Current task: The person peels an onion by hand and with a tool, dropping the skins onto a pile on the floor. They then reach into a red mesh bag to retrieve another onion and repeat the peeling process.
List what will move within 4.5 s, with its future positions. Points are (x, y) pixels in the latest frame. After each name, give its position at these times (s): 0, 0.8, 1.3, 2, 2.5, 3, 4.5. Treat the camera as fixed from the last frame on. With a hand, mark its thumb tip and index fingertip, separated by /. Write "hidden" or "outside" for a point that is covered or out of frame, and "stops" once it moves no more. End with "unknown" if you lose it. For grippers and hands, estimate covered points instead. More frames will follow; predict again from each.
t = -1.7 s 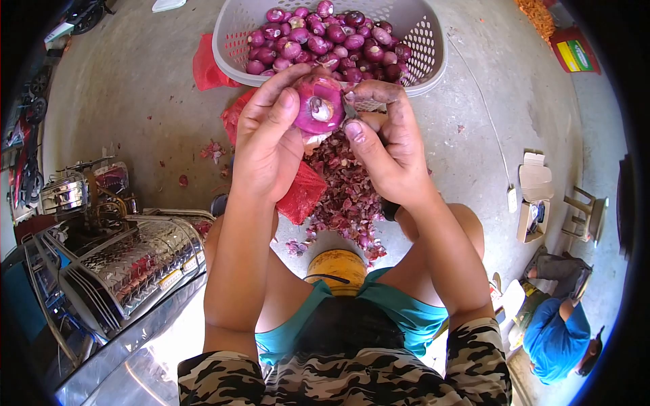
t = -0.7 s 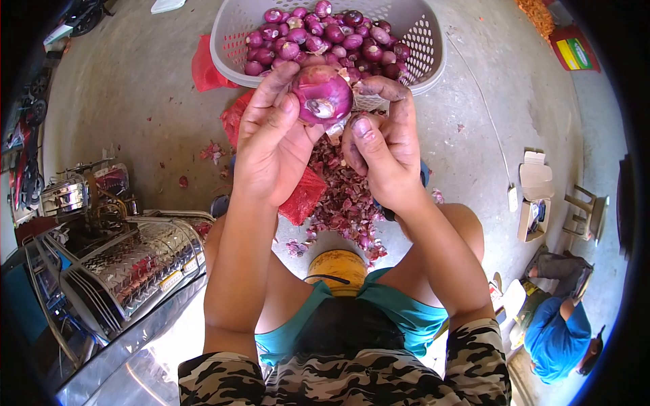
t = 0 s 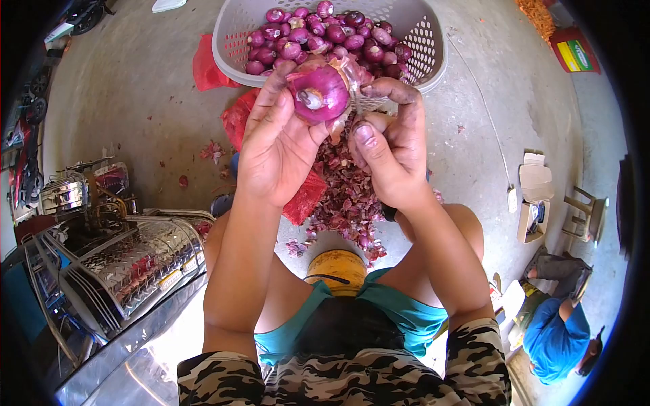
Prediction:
small knife with blue handle: (355, 120) (359, 113) (362, 107) (347, 120) (347, 118) (350, 108) (342, 129)
left hand: (277, 94)/(289, 57) (280, 93)/(296, 58) (275, 93)/(293, 60) (271, 101)/(286, 65) (277, 102)/(286, 64) (269, 104)/(284, 60) (308, 96)/(304, 73)
right hand: (356, 129)/(368, 86) (361, 115)/(366, 81) (365, 107)/(369, 79) (335, 134)/(355, 94) (338, 129)/(351, 89) (350, 115)/(355, 84) (324, 135)/(352, 88)

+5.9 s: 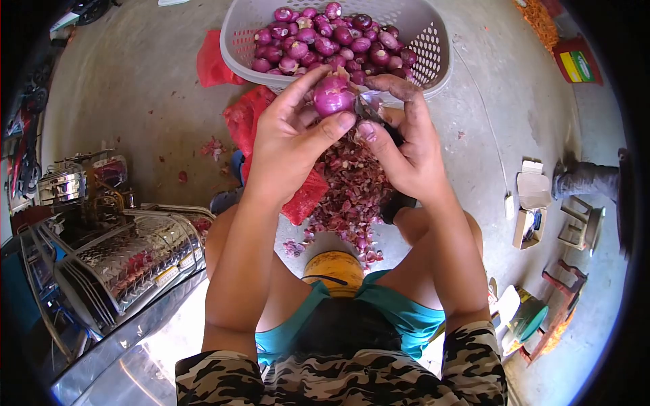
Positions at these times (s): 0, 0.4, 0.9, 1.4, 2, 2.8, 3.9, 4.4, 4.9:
red onion: (333, 96) (337, 98) (341, 100) (341, 98) (333, 99) (339, 109) (338, 108) (335, 124) (340, 119)
small knife with blue handle: (372, 116) (370, 118) (368, 109) (378, 108) (371, 119) (366, 107) (376, 106) (360, 129) (364, 117)
left hand: (352, 118)/(328, 67) (356, 120)/(333, 69) (359, 123)/(336, 68) (361, 123)/(336, 62) (350, 127)/(330, 67) (347, 128)/(346, 78) (342, 126)/(328, 62) (340, 141)/(358, 76) (360, 146)/(351, 85)
right hand: (363, 126)/(376, 82) (360, 127)/(370, 82) (368, 112)/(364, 89) (389, 95)/(379, 77) (365, 128)/(384, 77) (358, 118)/(364, 90) (379, 104)/(385, 79) (356, 140)/(360, 100) (359, 125)/(366, 108)

